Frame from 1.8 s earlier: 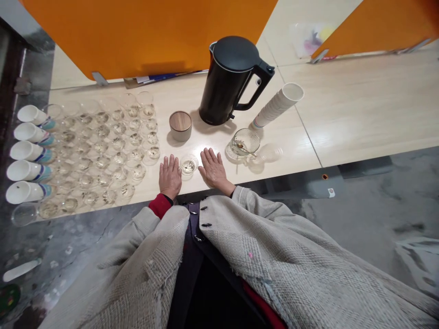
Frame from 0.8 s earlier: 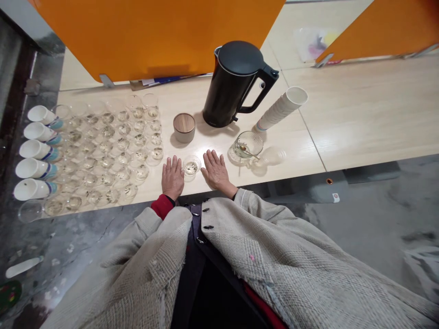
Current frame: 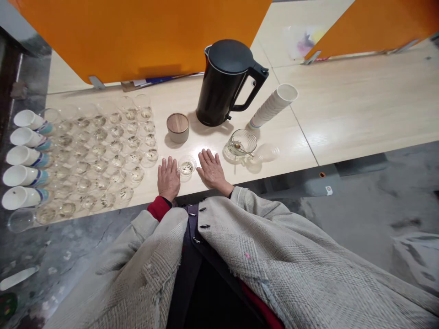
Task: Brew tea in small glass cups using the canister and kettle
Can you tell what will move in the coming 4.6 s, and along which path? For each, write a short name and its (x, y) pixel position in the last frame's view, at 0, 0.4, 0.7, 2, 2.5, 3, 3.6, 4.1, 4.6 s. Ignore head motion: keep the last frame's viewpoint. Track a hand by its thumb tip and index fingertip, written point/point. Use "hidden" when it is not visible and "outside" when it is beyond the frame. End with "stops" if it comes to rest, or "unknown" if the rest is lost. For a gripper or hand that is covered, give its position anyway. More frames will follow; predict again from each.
small clear cup with tea leaves: (187, 168) (187, 168) (187, 168) (187, 168) (187, 168) (187, 168) (187, 170) (159, 173) (156, 172)
left hand: (178, 171)/(175, 160) (177, 171)/(175, 159) (177, 171)/(175, 159) (178, 171)/(176, 160) (178, 172)/(176, 160) (178, 171)/(176, 161) (172, 185)/(176, 178) (158, 206)/(163, 198) (157, 205)/(162, 198)
right hand: (197, 168)/(198, 154) (197, 167)/(198, 153) (197, 167)/(198, 153) (197, 168)/(198, 153) (197, 168)/(198, 154) (193, 175)/(197, 154) (182, 176)/(185, 161) (158, 178)/(158, 162) (157, 179)/(157, 161)

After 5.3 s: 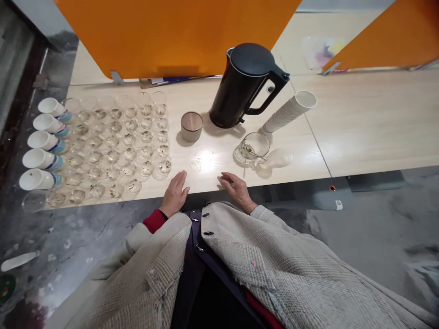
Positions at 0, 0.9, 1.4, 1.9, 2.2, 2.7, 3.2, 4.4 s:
round ceramic tea canister: (191, 132) (191, 131) (202, 134) stops
round wooden canister lid: (191, 122) (194, 121) (203, 123) stops
left hand: (188, 187)/(187, 173) (202, 131)/(185, 115) (203, 151)/(192, 133) (218, 172)/(209, 156) (220, 196)/(222, 180) (206, 178)/(192, 165) (229, 198)/(231, 182) (196, 178)/(189, 167)
right hand: (221, 180)/(219, 175) (219, 172)/(219, 169) (221, 173)/(219, 171) (222, 174)/(220, 170) (226, 173)/(223, 170) (227, 174)/(223, 169) (237, 169)/(232, 169) (231, 172)/(227, 171)

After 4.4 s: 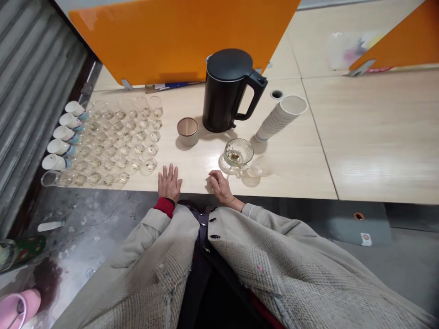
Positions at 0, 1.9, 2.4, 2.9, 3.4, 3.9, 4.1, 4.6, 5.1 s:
round ceramic tea canister: (189, 136) hidden (189, 139) (189, 145) stops
round wooden canister lid: (187, 127) hidden (191, 131) (190, 135) stops
right hand: (210, 177)/(209, 175) (207, 175)/(211, 172) (206, 175)/(207, 173) (205, 175)/(206, 173) (207, 170)/(208, 167) (179, 143)/(189, 122) (177, 142)/(187, 124) (178, 144)/(187, 124) (220, 148)/(224, 137)

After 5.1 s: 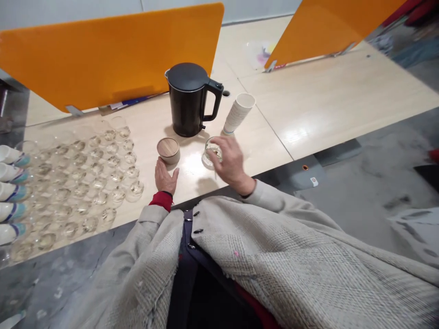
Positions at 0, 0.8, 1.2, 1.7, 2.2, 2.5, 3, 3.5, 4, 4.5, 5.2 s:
round ceramic tea canister: (169, 156) (170, 157) (169, 157) (170, 157) (171, 157) (171, 157) (171, 157) (171, 155) (171, 152) (177, 148) (188, 157)
round wooden canister lid: (167, 147) (168, 148) (167, 147) (168, 148) (168, 149) (168, 149) (168, 149) (169, 149) (169, 144) (177, 141) (192, 151)
empty clear cup: (240, 157) (241, 161) (243, 159) (248, 148) (175, 178) (169, 169) (171, 169) (173, 171) (171, 169) (171, 166) (170, 163)
left hand: (178, 169)/(161, 158) (177, 169)/(160, 158) (176, 169)/(159, 158) (173, 171)/(159, 158) (162, 174)/(148, 162) (162, 176)/(150, 161) (169, 177)/(157, 162) (183, 177)/(166, 164) (180, 171)/(165, 163) (178, 168)/(163, 161) (178, 165)/(160, 156)
right hand: (208, 152)/(206, 142) (242, 157)/(239, 160) (246, 155)/(243, 158) (253, 152)/(248, 154) (180, 175)/(176, 179) (176, 176)/(173, 178) (178, 156)/(175, 137) (175, 160)/(163, 141) (172, 155)/(169, 137) (177, 154)/(177, 133) (190, 167)/(194, 139)

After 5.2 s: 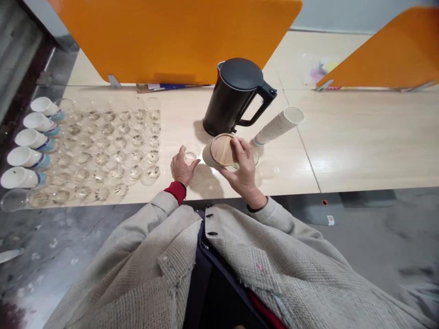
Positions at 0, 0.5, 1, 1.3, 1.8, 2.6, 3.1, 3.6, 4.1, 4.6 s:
small gold spoon: (245, 165) (245, 165) (245, 165) (245, 165) (245, 165) (245, 165) (248, 158) (242, 166) (242, 161) (251, 154)
round ceramic tea canister: (217, 154) (193, 183) (189, 183) (188, 181) (191, 179) stops
round wooden canister lid: (224, 150) (194, 178) (192, 177) (194, 171) (222, 179) stops
left hand: (198, 159)/(183, 145) (188, 188)/(177, 167) (198, 188)/(184, 167) stops
right hand: (215, 165)/(231, 138) (194, 189)/(194, 167) (183, 189)/(189, 163) (184, 181)/(189, 161) (214, 185)/(221, 168) (244, 175)/(252, 169) (253, 164)/(247, 161) (250, 170)/(241, 167) (250, 161)/(244, 163) (277, 157)/(270, 160)

